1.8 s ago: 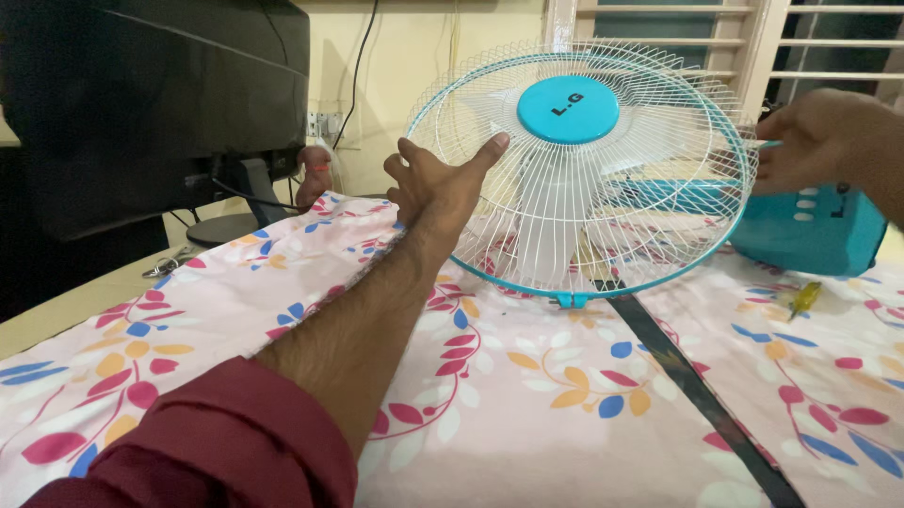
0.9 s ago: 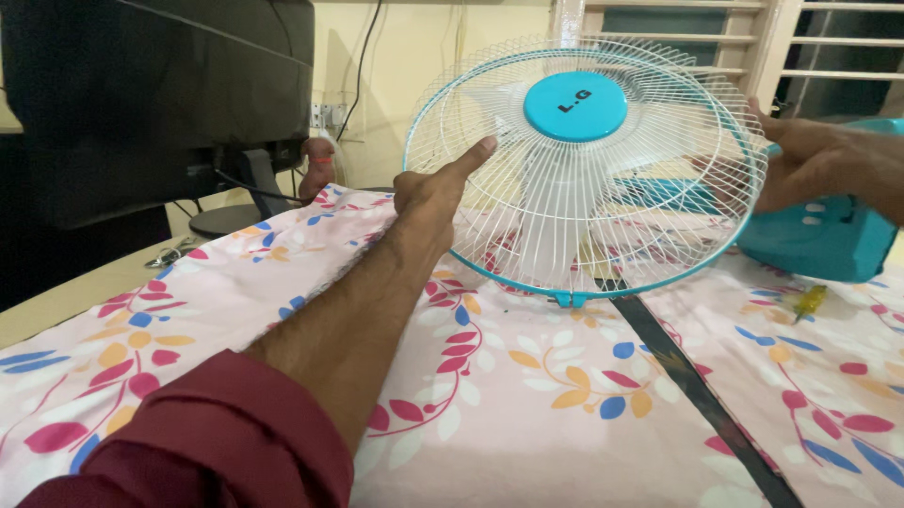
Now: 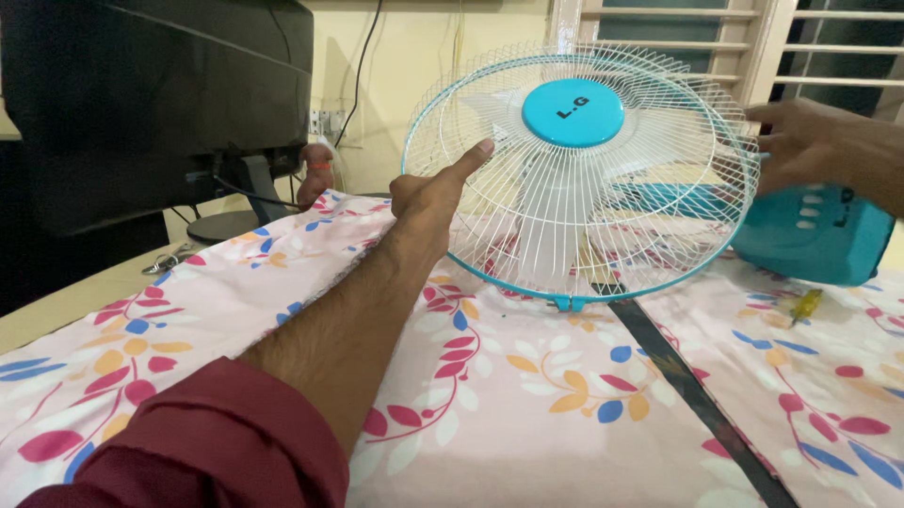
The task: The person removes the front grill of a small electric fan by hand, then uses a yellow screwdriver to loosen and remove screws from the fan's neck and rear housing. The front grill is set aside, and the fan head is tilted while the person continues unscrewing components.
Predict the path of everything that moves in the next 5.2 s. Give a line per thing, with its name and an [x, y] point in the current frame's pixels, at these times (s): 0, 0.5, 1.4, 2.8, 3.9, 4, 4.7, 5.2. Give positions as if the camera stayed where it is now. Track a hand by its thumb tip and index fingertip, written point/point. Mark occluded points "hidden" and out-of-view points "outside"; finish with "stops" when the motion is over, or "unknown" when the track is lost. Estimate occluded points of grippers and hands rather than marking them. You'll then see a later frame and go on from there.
turquoise and white table fan: [610, 183] [610, 184] [611, 182] [610, 184] [608, 159] [608, 162] [609, 169] [607, 170]
left hand: [488, 150]/[453, 189] [488, 151]/[439, 188] [464, 161]/[420, 204] [447, 238]/[447, 232] [522, 198]/[519, 203] [523, 226]/[524, 210] [512, 220]/[504, 228] [540, 210]/[530, 177]
right hand: [737, 197]/[726, 138] [743, 180]/[731, 157] [751, 171]/[741, 202] [702, 291]/[696, 284] [630, 205]/[620, 216] [632, 219]/[619, 230] [649, 229]/[643, 242] [645, 240]/[639, 250]

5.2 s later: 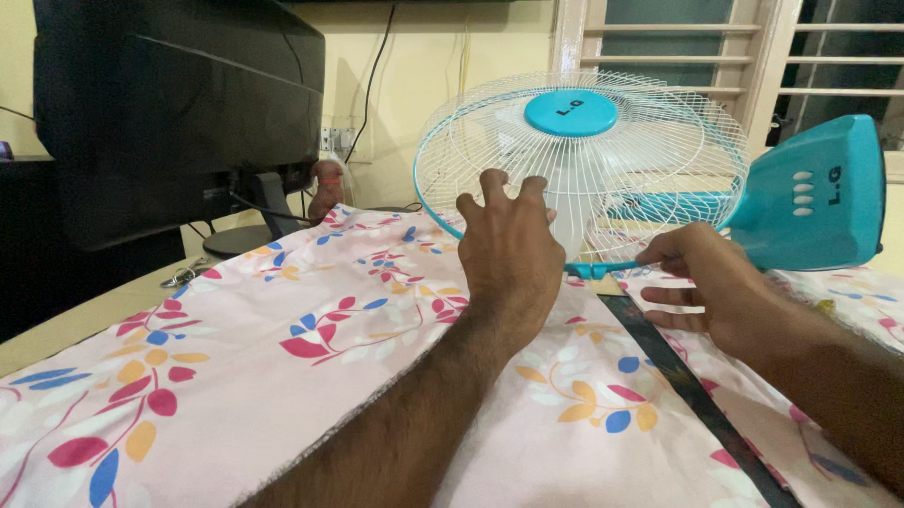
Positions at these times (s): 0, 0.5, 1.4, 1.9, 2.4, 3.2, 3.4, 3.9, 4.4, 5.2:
yellow screwdriver: [825, 306] [825, 306] [825, 306] [825, 306] [776, 320] [737, 331] [695, 314] [575, 291] [639, 277] [642, 273]
left hand: [546, 223]/[536, 191] [540, 206]/[501, 207] [489, 231]/[481, 208] [447, 210]/[443, 192] [495, 202]/[471, 197] [558, 185]/[531, 176] [553, 188]/[523, 190] [546, 174]/[514, 179] [564, 252]/[508, 187] [563, 286]/[510, 194]
right hand: [652, 252]/[647, 261] [634, 254]/[642, 270] [608, 251]/[614, 250] [619, 256]/[622, 253] [687, 268]/[687, 254] [770, 330]/[760, 312] [721, 324]/[728, 322] [591, 282]/[589, 301] [661, 279]/[655, 288] [656, 281]/[658, 273]

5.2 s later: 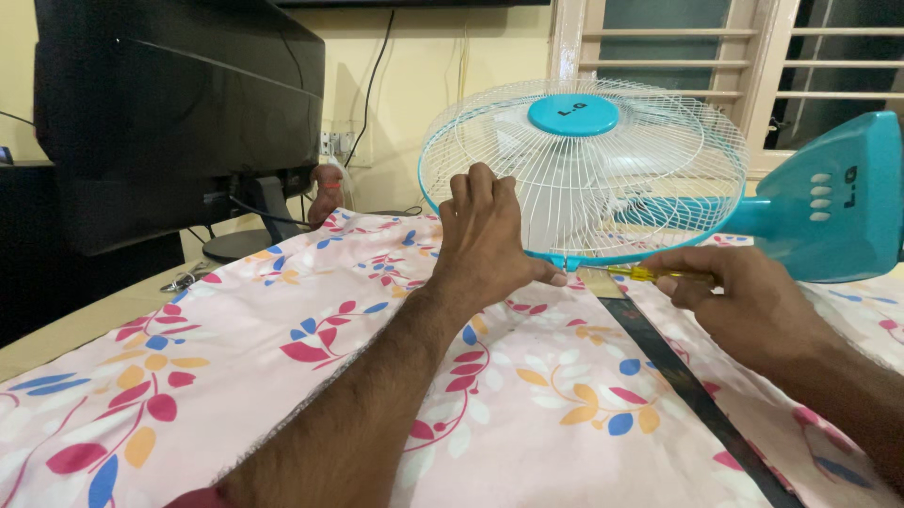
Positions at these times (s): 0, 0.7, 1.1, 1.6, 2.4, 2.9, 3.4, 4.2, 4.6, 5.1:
yellow screwdriver: [640, 274] [638, 275] [638, 280] [639, 270] [635, 270] [636, 277] [624, 269] [633, 253] [631, 258] [626, 260]
left hand: [561, 287]/[509, 195] [562, 285]/[510, 191] [566, 284]/[510, 191] [569, 287]/[511, 192] [562, 278]/[513, 157] [552, 297]/[562, 195] [543, 304]/[552, 178] [546, 255]/[550, 169] [560, 267]/[551, 172] [557, 265]/[554, 181]
right hand: [654, 282]/[656, 273] [659, 268]/[658, 273] [657, 261]/[669, 304] [648, 273]/[656, 275] [643, 276]/[661, 288] [649, 285]/[662, 275] [639, 259]/[644, 273] [651, 246]/[647, 259] [646, 249]/[644, 266] [643, 252]/[637, 281]

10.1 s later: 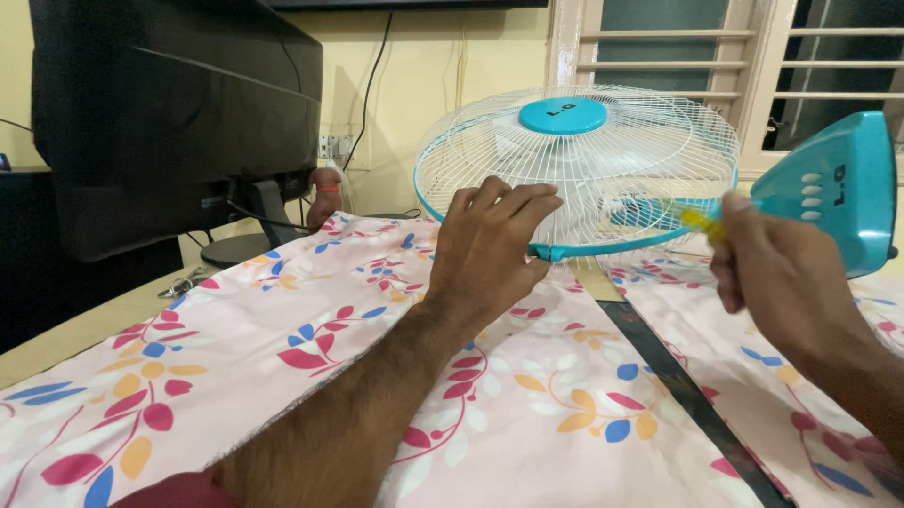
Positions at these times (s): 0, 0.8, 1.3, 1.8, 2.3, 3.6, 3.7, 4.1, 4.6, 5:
turquoise and white table fan: [612, 179] [610, 198] [607, 200] [609, 199] [615, 197] [570, 194] [573, 192] [576, 193] [589, 166] [607, 144]
yellow screwdriver: [698, 220] [773, 206] [892, 183] hidden hidden [614, 237] [619, 227] [617, 239] [639, 218] [665, 182]
left hand: [537, 264]/[558, 201] [456, 194]/[395, 231] [457, 202]/[401, 216] [460, 187]/[462, 226] [456, 173]/[461, 205] [447, 31]/[481, 71] [441, 50]/[460, 111] [571, 260]/[490, 245] [600, 190]/[508, 188] [644, 99]/[518, 77]
right hand: [727, 211]/[721, 271] [699, 269]/[686, 225] [791, 200]/[817, 213] [801, 241]/[842, 218] [843, 247]/[846, 218] [622, 249]/[607, 220] [623, 260]/[608, 223] [625, 275]/[614, 218] [629, 248]/[634, 190] [636, 216]/[652, 161]

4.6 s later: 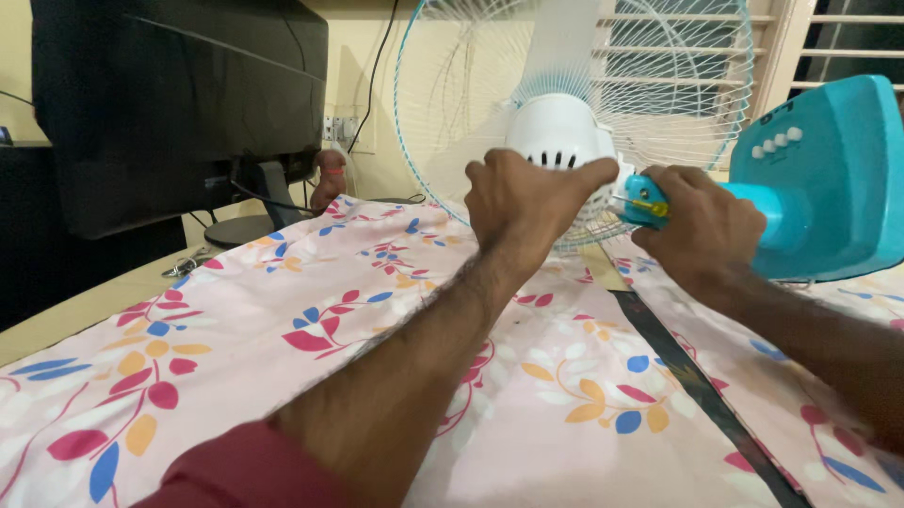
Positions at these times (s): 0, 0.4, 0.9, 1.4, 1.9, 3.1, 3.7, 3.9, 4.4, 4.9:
turquoise and white table fan: [600, 152] [620, 129] [608, 143] [589, 201] [582, 200] [584, 202] stops
yellow screwdriver: [650, 207] [678, 170] [695, 101] [638, 112] [664, 119] hidden [630, 108] [654, 92] [627, 150] [655, 115]
left hand: [612, 177]/[516, 174] [663, 81]/[530, 57] [587, 105]/outside [552, 146]/[499, 65] [568, 152]/[531, 62] [550, 206]/[526, 68] [576, 194]/[589, 131] stops
right hand: [638, 238]/[646, 178] [647, 206]/[665, 149] [684, 167]/[708, 137] [667, 163]/[649, 142] [664, 194]/[672, 116] [675, 189]/[658, 164] [651, 190]/[637, 122] [650, 171]/[656, 117] [611, 163]/[653, 161] [622, 145]/[620, 174]

